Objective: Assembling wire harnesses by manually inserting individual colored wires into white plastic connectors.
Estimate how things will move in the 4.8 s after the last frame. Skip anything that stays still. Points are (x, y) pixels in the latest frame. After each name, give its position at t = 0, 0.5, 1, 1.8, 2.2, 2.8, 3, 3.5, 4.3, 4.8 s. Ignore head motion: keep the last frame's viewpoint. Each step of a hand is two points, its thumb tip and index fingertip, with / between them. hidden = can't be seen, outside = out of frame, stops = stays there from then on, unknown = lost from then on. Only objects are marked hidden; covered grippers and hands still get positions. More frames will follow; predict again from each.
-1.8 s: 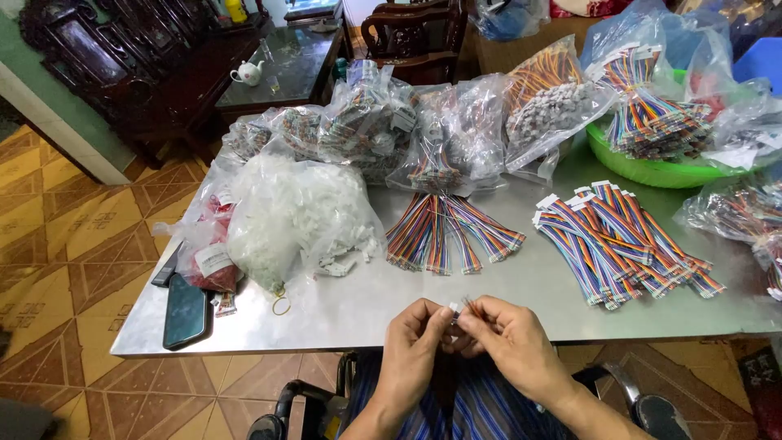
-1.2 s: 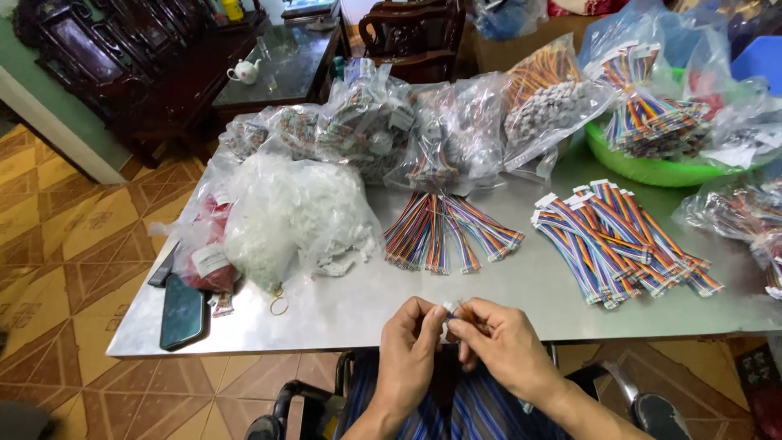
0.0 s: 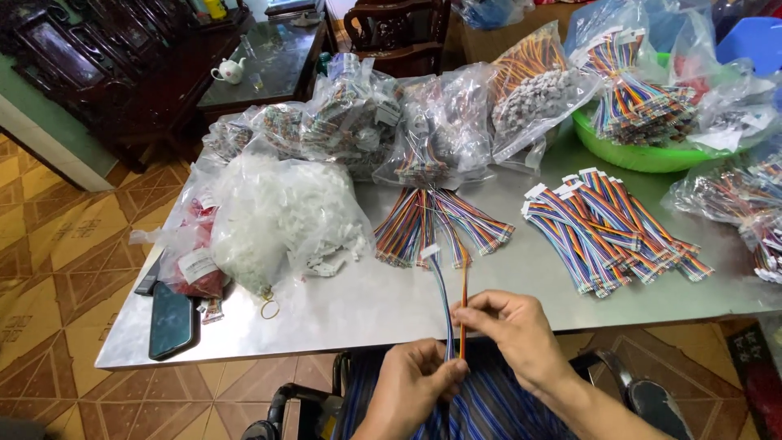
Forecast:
rainbow wire harness with white connector: (453, 332) (472, 357) (482, 364) (491, 372) (491, 372) (490, 374) (491, 373) (492, 374) (478, 349) (480, 346)
left hand: (465, 361)/(454, 374) (445, 348)/(418, 320) (437, 309)/(444, 316) (430, 314)/(434, 310) (433, 316)/(438, 312) (431, 313)/(436, 310) (431, 315)/(438, 311) (437, 318)/(441, 314) stops
right hand: (457, 313)/(455, 315) (453, 311)/(457, 320) (446, 324)/(440, 327) (452, 323)/(445, 326) (454, 320)/(448, 326) (454, 320)/(448, 323) (452, 322)/(446, 326) (456, 321)/(454, 331) (451, 321)/(447, 326) (449, 320)/(443, 329)

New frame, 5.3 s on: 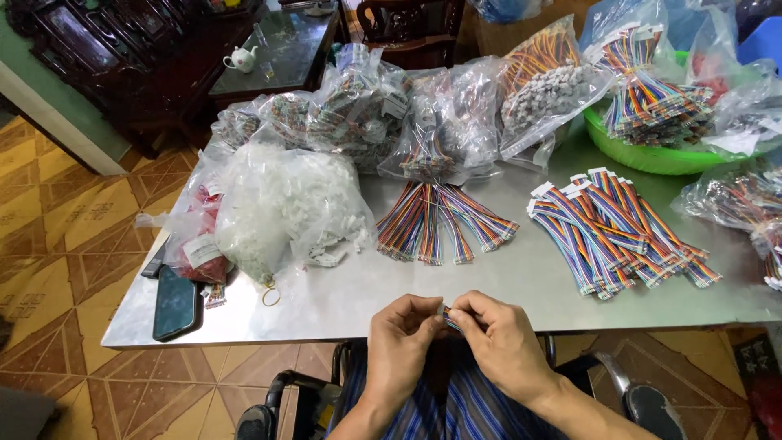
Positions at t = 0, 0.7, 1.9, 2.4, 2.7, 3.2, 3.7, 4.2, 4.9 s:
rainbow wire harness with white connector: (464, 332) (482, 341) (493, 341) (491, 339) (466, 353) (474, 361) (477, 368) (461, 360) hidden
left hand: (443, 315)/(444, 307) (337, 310)/(335, 303) (198, 277)/(161, 269) (222, 324)/(224, 298) (414, 315)/(423, 314) (426, 310)/(433, 325) (418, 303)/(433, 329) (410, 293)/(426, 315) (415, 297)/(420, 296)
right hand: (450, 314)/(454, 327) (456, 312)/(455, 322) (462, 305)/(465, 321) (462, 305)/(465, 319) (443, 328)/(438, 334) (440, 328)/(439, 336) (434, 337)/(440, 346) (433, 341)/(457, 349) (492, 207)/(501, 213)

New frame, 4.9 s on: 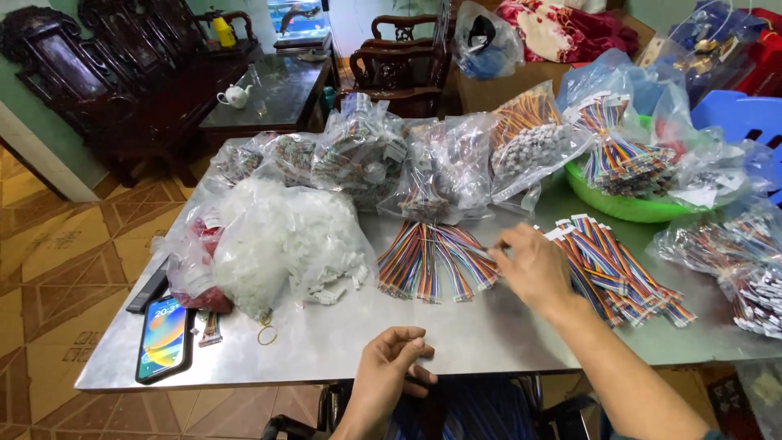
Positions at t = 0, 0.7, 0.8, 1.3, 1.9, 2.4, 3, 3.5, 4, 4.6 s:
rainbow ribbon wire strip: hidden (474, 280) (466, 301) (447, 326) (458, 336) (466, 345) (477, 373) (463, 414) (475, 417) (490, 385)
left hand: (422, 338)/(426, 336) (429, 342)/(431, 337) (447, 346)/(451, 342) (449, 359)/(448, 371) (449, 363)/(449, 378) (451, 378)/(452, 391) (459, 421)/(458, 429) (451, 359)/(443, 368) (443, 355)/(439, 366) (349, 292)/(337, 282)
right hand: (491, 250)/(498, 256) (492, 302)/(479, 294) (476, 333)/(473, 324) (449, 355)/(450, 357) (447, 362)/(445, 346) (442, 365)/(448, 374) (465, 336)/(472, 342) (437, 379)/(437, 386) (442, 374)/(452, 388) (455, 342)/(456, 353)

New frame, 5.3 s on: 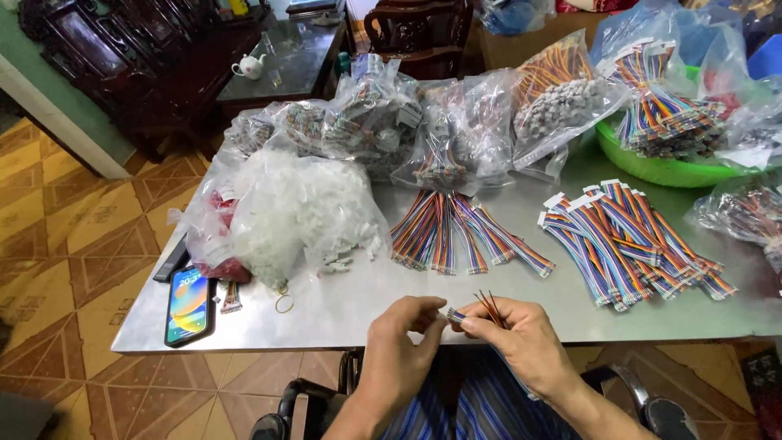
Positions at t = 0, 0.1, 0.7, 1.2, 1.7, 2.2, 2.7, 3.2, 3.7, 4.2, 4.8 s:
white plastic connector: (442, 315) (446, 316) (449, 315) (452, 317) (452, 317) (455, 319) (459, 313) (448, 310) (451, 310) (456, 317) (451, 319)
left hand: (442, 322)/(445, 304) (449, 315)/(451, 315) (446, 308)/(456, 302) (451, 312)/(456, 304) (450, 319)/(451, 302) (454, 309)/(457, 322) (455, 309)/(463, 320) (445, 310)/(448, 298) (448, 310)/(450, 301) (455, 322)/(456, 307) (451, 323)/(455, 311)
right hand: (464, 321)/(460, 326) (464, 322)/(460, 329) (466, 325)/(469, 339) (468, 325)/(477, 342) (472, 325)/(492, 344) (463, 325)/(472, 341) (466, 319)/(476, 336) (466, 320)/(469, 336) (467, 325)/(460, 324) (468, 324)/(479, 342) (463, 326)/(467, 340)

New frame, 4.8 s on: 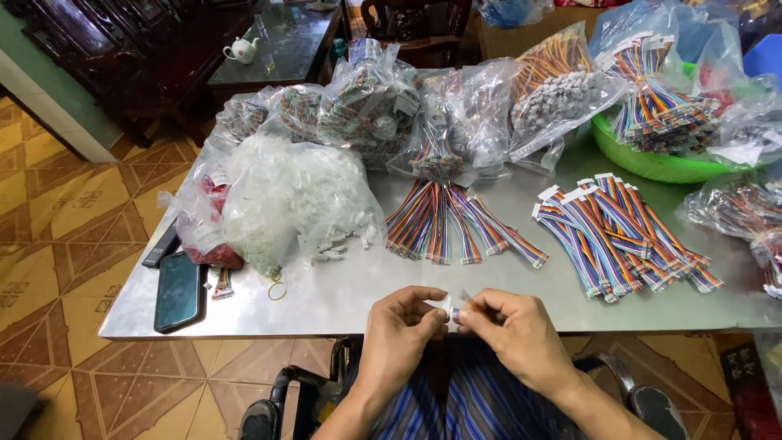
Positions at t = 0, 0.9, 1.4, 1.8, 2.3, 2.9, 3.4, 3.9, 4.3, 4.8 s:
rainbow ribbon wire strip: (489, 335) (496, 341) (490, 336) (488, 335) (484, 331) (488, 345) (488, 347) (493, 350) (487, 337) (455, 301)
white plastic connector: (446, 307) (453, 305) (452, 304) (453, 302) (457, 300) (455, 300) (457, 300) (455, 301) (465, 285) (438, 228)
left hand: (446, 310)/(450, 299) (452, 308)/(456, 298) (445, 308)/(454, 299) (446, 306)/(453, 296) (456, 302)/(459, 317) (449, 300)/(452, 320) (450, 300)/(449, 320) (449, 298)/(449, 319) (451, 296)/(458, 310) (475, 342)/(474, 360)
right hand: (457, 314)/(461, 327) (456, 319)/(460, 329) (458, 317)/(457, 329) (458, 315)/(455, 320) (457, 314)/(456, 330) (452, 318)/(458, 327) (452, 319)/(458, 326) (455, 316)/(462, 331) (466, 299)/(464, 311) (456, 333)/(455, 337)

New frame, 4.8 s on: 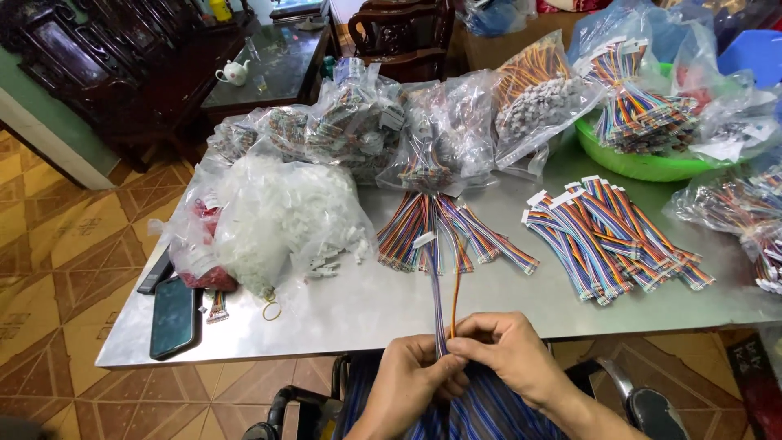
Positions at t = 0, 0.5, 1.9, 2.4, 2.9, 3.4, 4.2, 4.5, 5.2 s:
rainbow ribbon wire strip: (445, 312) (462, 332) (494, 373) (492, 376) (498, 377) (489, 383) (479, 363) (491, 371) (479, 341)
white plastic connector: (424, 240) (449, 265) (429, 334) (438, 324) (443, 327) (445, 323) (442, 320) (441, 320) (434, 315)
left hand: (466, 352)/(466, 370) (481, 385)/(474, 401) (435, 337)/(433, 331) (434, 321)/(439, 315) (442, 327)/(446, 320) (446, 327)/(448, 319) (440, 323)/(442, 316) (440, 322)/(443, 314) (438, 315)/(443, 326)
right hand: (447, 344)/(447, 348) (465, 313)/(465, 314) (461, 316)/(456, 319) (456, 326)/(452, 336) (460, 326)/(460, 339) (462, 331)/(462, 343) (451, 328)/(444, 329) (452, 326)/(446, 333) (443, 328)/(437, 329)

